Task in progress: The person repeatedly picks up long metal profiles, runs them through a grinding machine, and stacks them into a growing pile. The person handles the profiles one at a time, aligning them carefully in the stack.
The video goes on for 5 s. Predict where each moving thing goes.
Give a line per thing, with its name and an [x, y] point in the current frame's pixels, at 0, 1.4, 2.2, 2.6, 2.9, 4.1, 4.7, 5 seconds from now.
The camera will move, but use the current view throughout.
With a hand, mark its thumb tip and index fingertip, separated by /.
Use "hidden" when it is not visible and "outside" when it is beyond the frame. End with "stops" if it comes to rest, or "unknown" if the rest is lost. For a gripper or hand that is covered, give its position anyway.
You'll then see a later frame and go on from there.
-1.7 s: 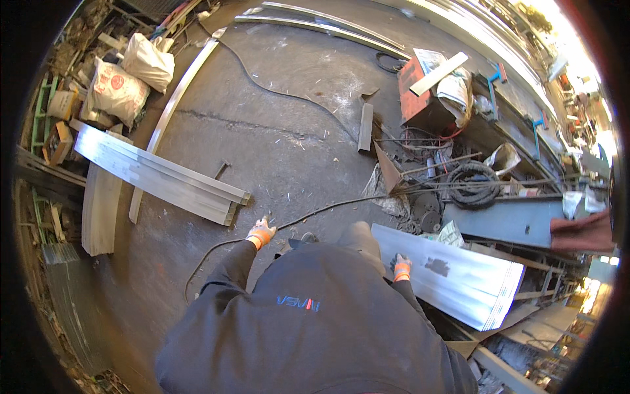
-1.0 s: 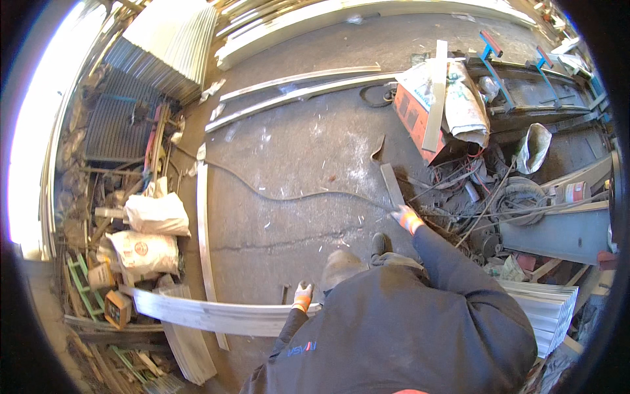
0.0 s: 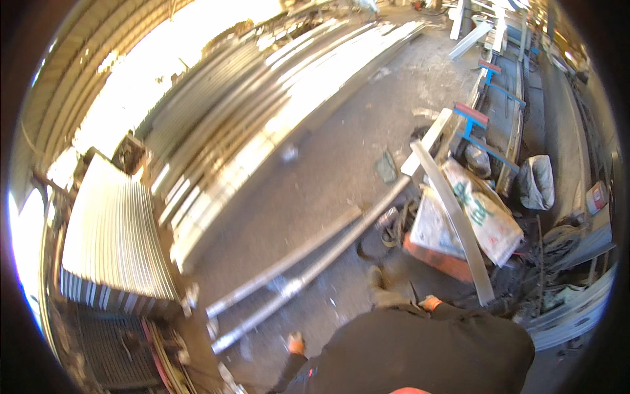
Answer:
left hand: [303, 328]/[304, 332] [319, 90]/[318, 93] [378, 46]/[375, 49] [402, 34]/[401, 36] [411, 31]/[410, 34] [476, 13]/[478, 12] stops
right hand: [415, 306]/[423, 302] [366, 125]/[368, 128] [411, 69]/[412, 73] [420, 63]/[423, 67] [446, 50]/[451, 54] [487, 26]/[490, 26] [483, 21]/[484, 21] [480, 19]/[481, 18]

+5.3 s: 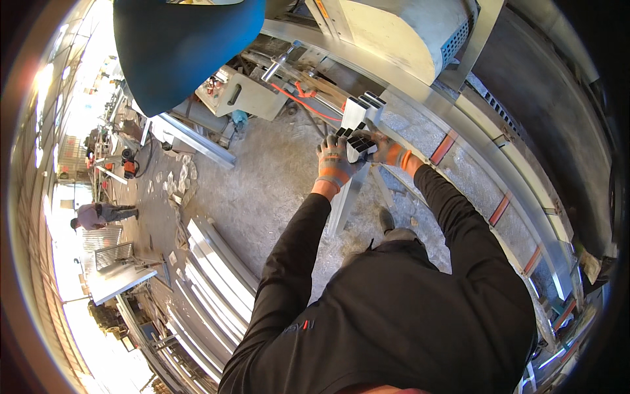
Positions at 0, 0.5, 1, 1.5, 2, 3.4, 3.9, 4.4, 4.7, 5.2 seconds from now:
thick bundle of rectangular aluminium profiles: [346, 169] [347, 169] [325, 187] [300, 213] [278, 205] [443, 370] [490, 370] [496, 369] [511, 387] outside
thin bundle of rectangular aluminium profiles: [349, 185] [349, 185] [349, 185] [349, 185] [347, 165] [330, 353] outside outside outside outside
left hand: [361, 163]/[346, 138] [354, 167]/[339, 144] [325, 197]/[308, 161] [294, 221]/[271, 191] [280, 260]/[247, 242] outside outside outside unknown
right hand: [363, 157]/[352, 134] [355, 132]/[362, 117] [318, 160]/[321, 145] [277, 198]/[272, 190] [350, 115]/[358, 85] outside outside outside outside unknown

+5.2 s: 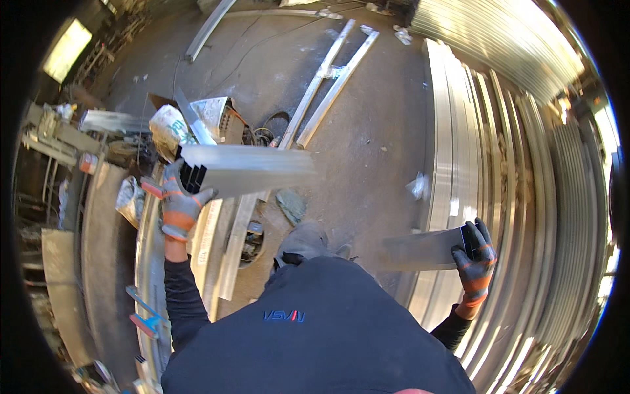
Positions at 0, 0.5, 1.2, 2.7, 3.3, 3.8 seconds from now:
thick bundle of rectangular aluminium profiles: [248, 167] [277, 53] [254, 10] [145, 27] [116, 55] hidden
thin bundle of rectangular aluminium profiles: [423, 250] [417, 76] outside [169, 3] [134, 29] [112, 51]
left hand: [211, 190]/[186, 161] [255, 49]/[241, 33] [239, 10]/[222, 8] [143, 29]/[134, 33] [112, 57]/[105, 64] [96, 89]/[90, 98]
right hand: [460, 253]/[470, 225] [455, 74]/[461, 56] outside outside [132, 17]/[128, 17] [110, 45]/[106, 47]

